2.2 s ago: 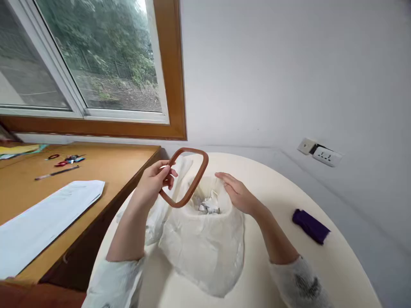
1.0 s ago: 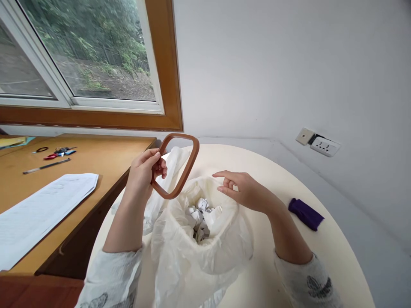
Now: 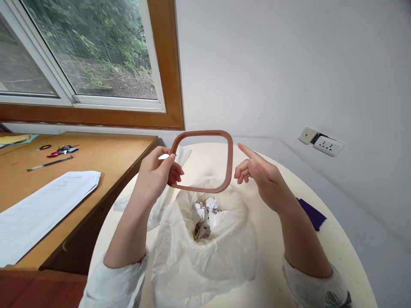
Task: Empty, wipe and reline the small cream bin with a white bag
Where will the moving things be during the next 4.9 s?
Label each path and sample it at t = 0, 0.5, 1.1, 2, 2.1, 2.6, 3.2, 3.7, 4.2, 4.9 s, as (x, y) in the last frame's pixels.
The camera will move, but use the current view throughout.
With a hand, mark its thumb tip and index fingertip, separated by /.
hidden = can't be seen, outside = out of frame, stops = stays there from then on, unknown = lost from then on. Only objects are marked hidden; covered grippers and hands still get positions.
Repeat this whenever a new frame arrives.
brown plastic bin rim ring: (201, 161) (217, 181) (213, 207) (210, 209) (210, 209) (207, 209) (207, 209) (207, 197) (217, 202) (215, 202)
small cream bin: (210, 224) (210, 224) (210, 224) (211, 225) (210, 225) (207, 224) (207, 225) (207, 215) (216, 216) (215, 217)
white bin bag holding crumpled paper: (206, 235) (206, 235) (206, 235) (208, 238) (207, 238) (205, 237) (204, 238) (203, 229) (210, 226) (208, 226)
left hand: (176, 157)/(174, 160) (195, 168)/(187, 179) (185, 203)/(171, 218) (182, 208)/(167, 220) (181, 205)/(166, 214) (184, 198)/(188, 195) (183, 193)/(187, 198) (190, 170)/(189, 167) (209, 179)/(206, 170) (208, 186)/(207, 175)
right hand: (250, 159)/(239, 143) (244, 166)/(238, 149) (229, 177)/(217, 172) (224, 178)/(213, 172) (224, 176)/(213, 173) (224, 178)/(215, 183) (225, 179)/(220, 190) (225, 181)/(215, 174) (238, 189)/(229, 182) (239, 192)/(227, 175)

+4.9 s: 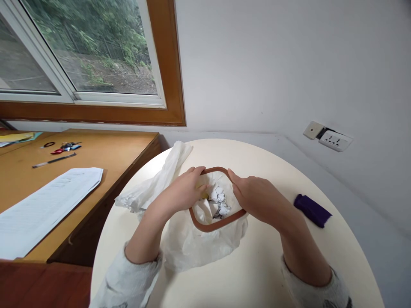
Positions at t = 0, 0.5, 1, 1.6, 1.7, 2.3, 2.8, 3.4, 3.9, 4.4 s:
brown plastic bin rim ring: (216, 198) (214, 194) (212, 192) (203, 161) (203, 158) (201, 149) (201, 146) (198, 139) stops
small cream bin: (216, 213) (214, 210) (212, 208) (203, 176) (203, 173) (202, 163) (202, 160) (200, 154) stops
white bin bag holding crumpled paper: (209, 222) (208, 217) (206, 214) (204, 182) (204, 178) (199, 167) (200, 164) (198, 159) stops
folded purple cloth: (313, 210) (313, 210) (313, 210) (313, 210) (313, 210) (313, 210) (313, 210) (313, 210) (308, 206) (224, 200)
left hand: (210, 182)/(209, 171) (204, 169)/(203, 165) (194, 171)/(192, 183) (202, 188)/(205, 179) (204, 188)/(204, 168) (205, 178)/(198, 155) (211, 186)/(214, 171) (203, 186)/(202, 171) (229, 222)/(232, 224) (219, 242)/(212, 253)
right hand: (241, 188)/(229, 171) (235, 190)/(225, 190) (233, 211)/(241, 224) (216, 176)/(206, 172) (216, 174)/(206, 163) (215, 184)/(215, 167) (217, 186)/(216, 172) (243, 193)/(242, 178) (298, 211)/(302, 202) (222, 212)/(219, 197)

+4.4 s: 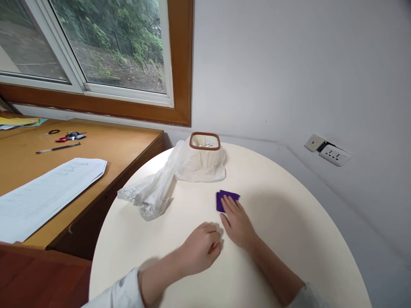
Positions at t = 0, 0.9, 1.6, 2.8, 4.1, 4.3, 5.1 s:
folded purple cloth: (227, 202) (201, 194) (201, 194) (201, 194) (197, 193) (187, 194) (179, 196)
left hand: (220, 242)/(213, 252) (205, 230)/(204, 236) unknown
right hand: (223, 214)/(221, 199) (237, 233)/(227, 222) unknown

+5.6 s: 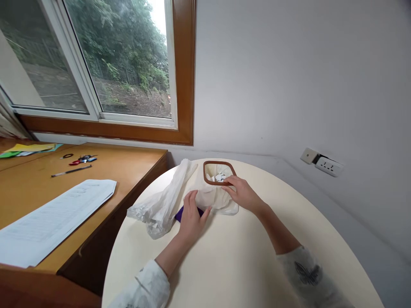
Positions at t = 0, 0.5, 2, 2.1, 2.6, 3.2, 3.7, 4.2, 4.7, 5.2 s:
brown plastic bin rim ring: (220, 173) (231, 200) (239, 198) (240, 197) (241, 193) (243, 193) (264, 170) (279, 195) (279, 200) (288, 208)
small cream bin: (219, 187) (231, 215) (233, 219) (233, 219) (233, 219) (233, 219) stops
white bin bag holding crumpled paper: (216, 191) (230, 216) (232, 222) stops
right hand: (225, 186)/(223, 187) (247, 219)/(250, 221) (251, 212)/(259, 218) (251, 211)/(258, 217) (252, 205)/(253, 210) (252, 205)/(257, 210) (268, 185)/(270, 191) (277, 197)/(287, 205) (279, 208)/(285, 213) (277, 211)/(288, 216)

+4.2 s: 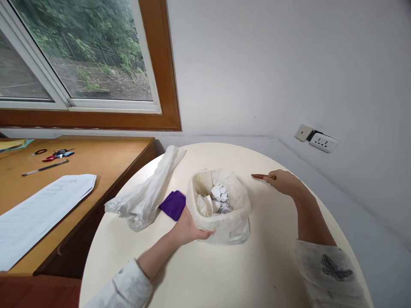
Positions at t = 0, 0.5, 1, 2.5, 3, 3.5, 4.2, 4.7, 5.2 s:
brown plastic bin rim ring: (266, 177) (267, 182) (275, 190) (281, 198) (286, 199) stops
white bin bag holding crumpled paper: (218, 208) (219, 209) (219, 209) hidden (222, 210) (223, 208) (232, 194) (223, 207) (223, 209)
right hand: (266, 180)/(275, 186) (267, 190)/(273, 195) (265, 193)/(275, 198) (268, 199)/(276, 203) unknown

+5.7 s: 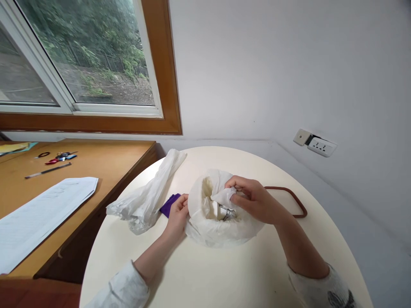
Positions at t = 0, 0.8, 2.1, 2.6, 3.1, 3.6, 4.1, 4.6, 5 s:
white bin bag holding crumpled paper: (223, 210) (217, 210) (229, 184) (225, 193) (224, 183) (226, 172) (222, 176) (224, 180) (226, 191)
left hand: (197, 205)/(196, 199) (201, 211)/(200, 205) (160, 164)/(156, 158) (141, 154)/(138, 157) (137, 154)/(134, 149) (151, 154)/(145, 145) (146, 154)/(139, 158) (158, 157)/(152, 153) (162, 167)/(164, 163)
right hand: (231, 196)/(228, 198) (232, 246)/(225, 258) (293, 157)/(293, 145) (285, 187)/(274, 174) (306, 166)/(297, 159) (311, 154)/(307, 148) (289, 162)/(288, 156) (294, 152)/(292, 152) (295, 168)/(298, 165)

